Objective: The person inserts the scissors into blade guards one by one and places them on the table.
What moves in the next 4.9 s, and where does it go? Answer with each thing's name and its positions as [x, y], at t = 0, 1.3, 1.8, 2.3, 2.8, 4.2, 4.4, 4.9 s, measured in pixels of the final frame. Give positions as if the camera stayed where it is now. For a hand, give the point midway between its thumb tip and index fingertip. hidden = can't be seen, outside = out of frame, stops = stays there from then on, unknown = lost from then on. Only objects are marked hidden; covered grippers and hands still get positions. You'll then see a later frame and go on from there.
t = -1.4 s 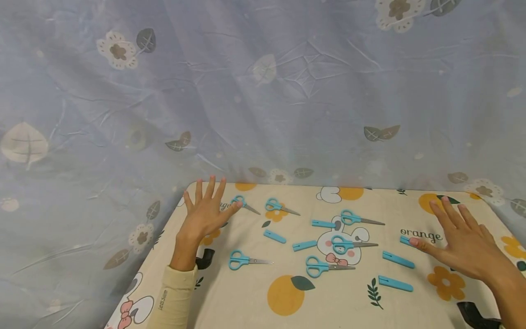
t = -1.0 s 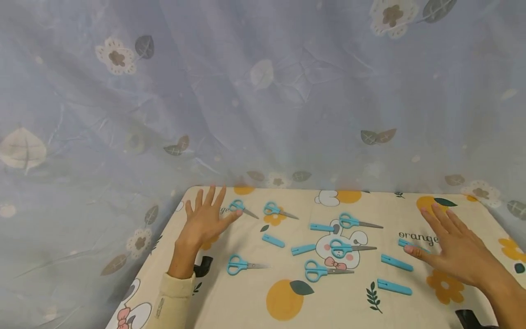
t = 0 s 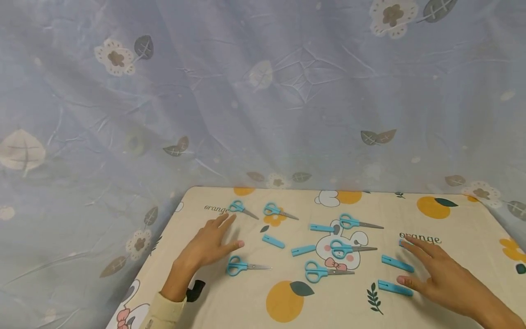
blue blade guard: [395, 289] [395, 289] [395, 289] [394, 287] [393, 288] [389, 286] [388, 285] [389, 280]
left hand: [239, 228] [244, 255] [244, 259] [245, 263] [246, 268] [241, 268] [241, 266] [246, 258]
right hand: [395, 260] [380, 288] [381, 288] [380, 287] [380, 288] [377, 283] [376, 281] [379, 278]

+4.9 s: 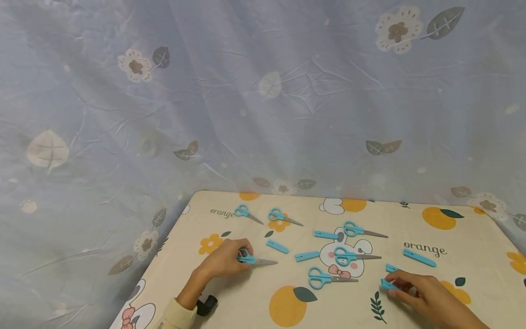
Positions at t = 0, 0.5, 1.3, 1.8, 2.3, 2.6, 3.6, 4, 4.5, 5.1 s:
blue-handled scissors: [253, 260] [255, 255] [259, 249] [268, 244] [276, 243] [282, 241] [296, 239] [300, 240] [303, 241] [306, 243]
blue blade guard: [393, 288] [397, 285] [390, 280] [384, 273] [376, 265] [370, 263] [352, 253] [348, 251] [347, 251] [344, 250]
left hand: [249, 261] [252, 249] [256, 243] [265, 239] [273, 236] [278, 234] [291, 231] [295, 232] [298, 234] [301, 234]
right hand: [382, 286] [384, 282] [381, 278] [376, 270] [369, 262] [362, 259] [350, 251] [345, 249] [343, 249] [338, 247]

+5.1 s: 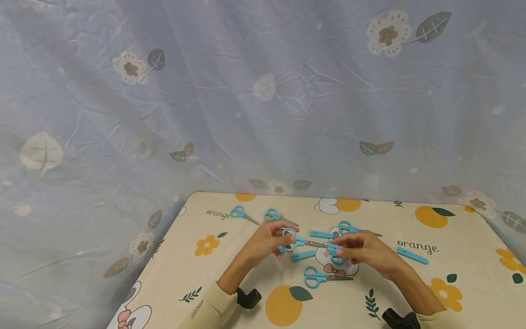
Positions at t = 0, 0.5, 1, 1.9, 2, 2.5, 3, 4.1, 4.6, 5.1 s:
blue-handled scissors: [302, 242] [303, 242] [306, 242] [309, 244] [308, 244] [309, 246] [310, 247] stops
blue blade guard: [339, 249] [335, 248] [333, 248] [330, 248] [330, 248] [329, 249] [329, 250] stops
left hand: [297, 233] [298, 234] [301, 235] [303, 238] [303, 238] [304, 240] [306, 241] [307, 244] stops
right hand: [333, 246] [330, 245] [327, 245] [325, 246] [325, 246] [323, 247] [322, 248] stops

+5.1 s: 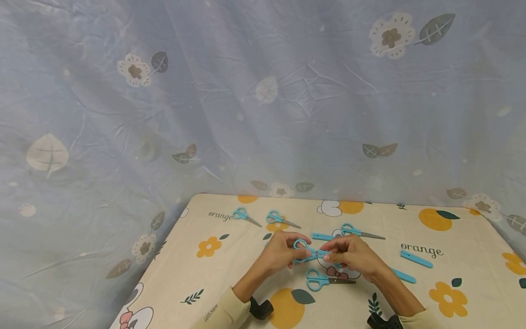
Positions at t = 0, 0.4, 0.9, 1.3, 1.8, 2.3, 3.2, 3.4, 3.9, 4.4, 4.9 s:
blue-handled scissors: [313, 253] [314, 254] [313, 254] [313, 254] [309, 253] [302, 255] [270, 253] [261, 253] [244, 256] stops
blue blade guard: [328, 255] [328, 256] [327, 256] [327, 255] [323, 256] [318, 258] [285, 255] [276, 254] [259, 258] stops
left hand: [310, 248] [310, 249] [310, 249] [310, 249] [306, 248] [300, 249] [267, 247] [257, 247] [241, 250] stops
right hand: [322, 252] [321, 253] [320, 252] [322, 252] [323, 253] [325, 256] [344, 260] [352, 261] [366, 264] [371, 263] [373, 261]

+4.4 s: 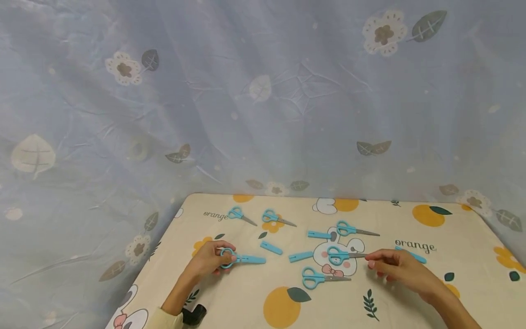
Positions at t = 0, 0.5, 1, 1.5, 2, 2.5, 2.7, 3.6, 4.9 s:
left hand: [236, 253] [235, 250] [232, 249] [231, 243] [244, 237] [249, 222] [249, 215] [259, 208] [274, 210]
right hand: [366, 260] [368, 258] [381, 248] [386, 249] [387, 253] [382, 258] [381, 260] [384, 264] [385, 268]

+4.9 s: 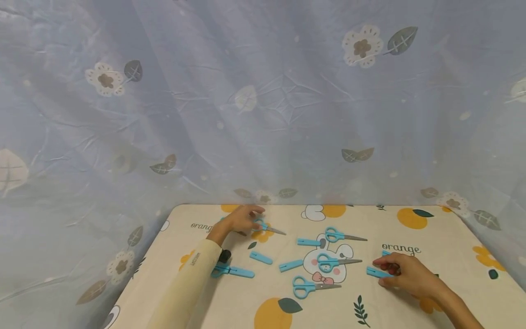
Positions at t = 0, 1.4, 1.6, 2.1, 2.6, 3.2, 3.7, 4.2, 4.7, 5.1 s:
blue-handled scissors: [265, 227] [266, 227] [265, 227] [261, 225] [258, 224] [261, 230] [259, 236] [258, 239] stops
left hand: [263, 218] [263, 226] [262, 228] [259, 226] [255, 221] [257, 224] [255, 230] [253, 233] stops

